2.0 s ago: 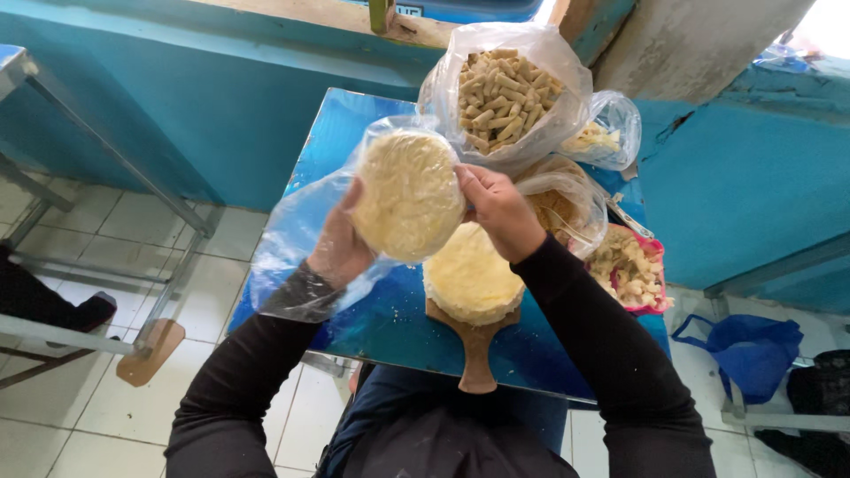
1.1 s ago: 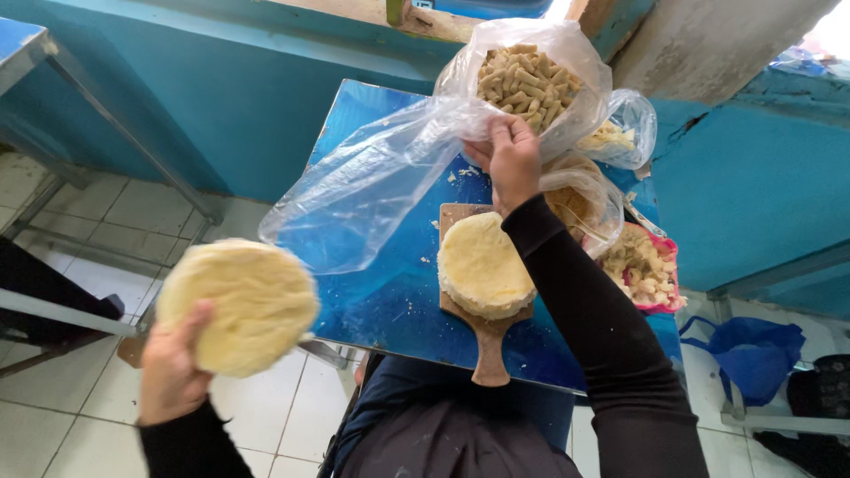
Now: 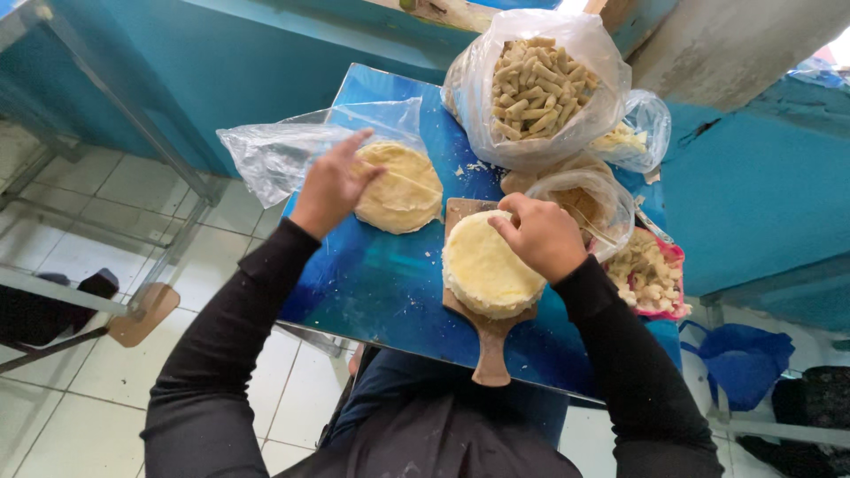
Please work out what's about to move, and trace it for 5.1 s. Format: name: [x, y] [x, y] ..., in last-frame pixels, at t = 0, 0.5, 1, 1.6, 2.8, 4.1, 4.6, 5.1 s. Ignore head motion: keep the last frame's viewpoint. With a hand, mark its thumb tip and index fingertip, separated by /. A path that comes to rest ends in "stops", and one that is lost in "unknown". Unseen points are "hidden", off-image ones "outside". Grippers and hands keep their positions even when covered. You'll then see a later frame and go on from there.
thin round pastry wrapper: hidden hidden [406, 192] [429, 194] [510, 206] [500, 218] [497, 205] [497, 212]
left hand: [385, 170]/[370, 129] [374, 166]/[375, 173] [393, 219]/[388, 175] [411, 197]/[407, 198] [494, 209]/[503, 214] [494, 214]/[491, 220] [502, 224]/[492, 206] [493, 222]/[490, 216]
right hand: [491, 218]/[502, 208] [429, 229]/[431, 209] [422, 199]/[424, 194] [458, 169]/[458, 171] [522, 211]/[533, 192] [507, 222]/[505, 211] [510, 221]/[506, 213] [513, 215]/[510, 201]

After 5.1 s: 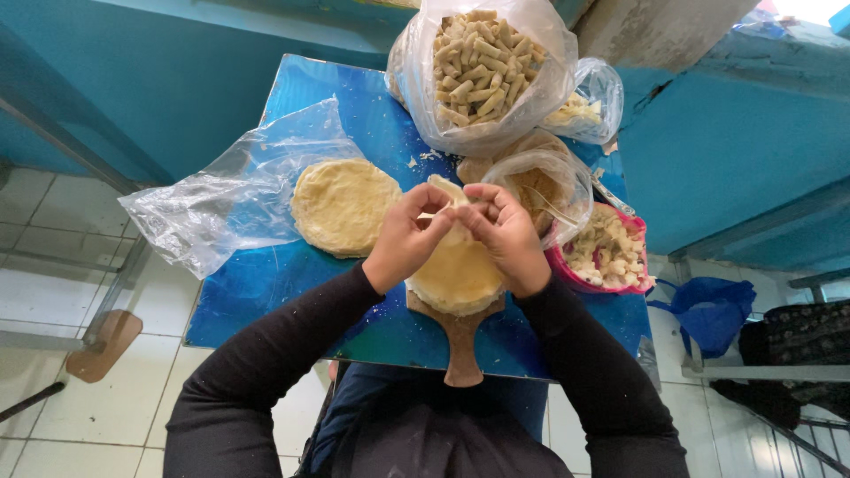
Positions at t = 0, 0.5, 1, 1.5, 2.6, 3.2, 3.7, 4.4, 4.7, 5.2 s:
thin round pastry wrapper: [452, 206] [454, 218] [462, 225] [462, 226] [448, 257] [453, 261] [472, 225] [462, 263] stops
thin round pastry wrapper: hidden hidden hidden [400, 215] [294, 234] [407, 298] [418, 308] [436, 323] [446, 331] [471, 285]
left hand: [449, 216]/[446, 210] [449, 207]/[447, 198] [448, 214]/[451, 203] [361, 190]/[380, 194] [255, 210]/[283, 198] [446, 259]/[430, 229] [430, 216]/[430, 217] [437, 302]/[433, 269] [479, 277]/[516, 233] [445, 270]/[435, 258]
right hand: [468, 208]/[464, 192] [485, 193]/[475, 197] [487, 199]/[477, 203] [512, 206]/[501, 209] [453, 289]/[441, 278] [494, 209]/[484, 206] [518, 219]/[506, 209] [523, 270]/[499, 250] [482, 306]/[460, 254] [497, 266]/[489, 271]

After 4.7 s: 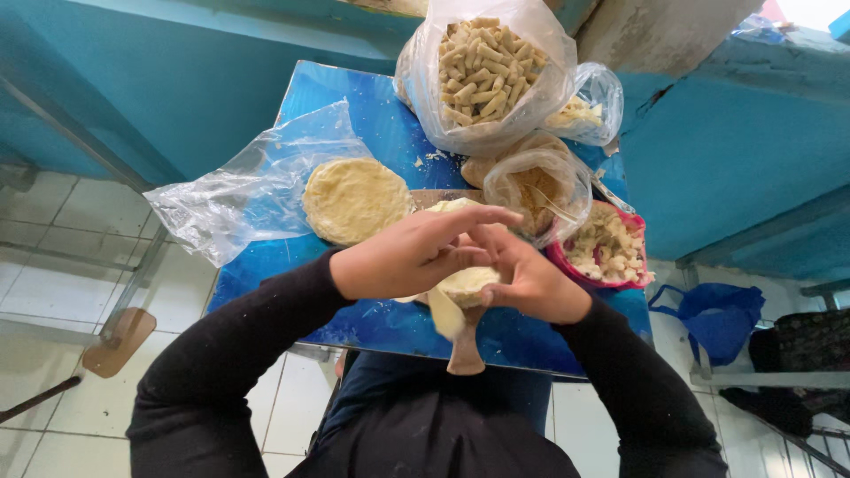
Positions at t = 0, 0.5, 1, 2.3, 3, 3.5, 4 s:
stack of round yellow pastry wrappers: [356, 200] [356, 200] [356, 200] [356, 201] [367, 201] [342, 137] [367, 104]
thin round pastry wrapper: [445, 308] [471, 271] [458, 240] stops
left hand: [477, 260]/[511, 219] [446, 258]/[438, 247] [450, 205]/[443, 200] [352, 183]/[314, 178] [363, 191]/[341, 175] [310, 129]/[323, 113] [324, 100]/[354, 81]
right hand: [480, 290]/[461, 242] [496, 255]/[489, 260] [489, 208]/[488, 207] [470, 285]/[470, 276] [464, 287]/[466, 281] [467, 294]/[470, 284] [451, 290]/[455, 278]

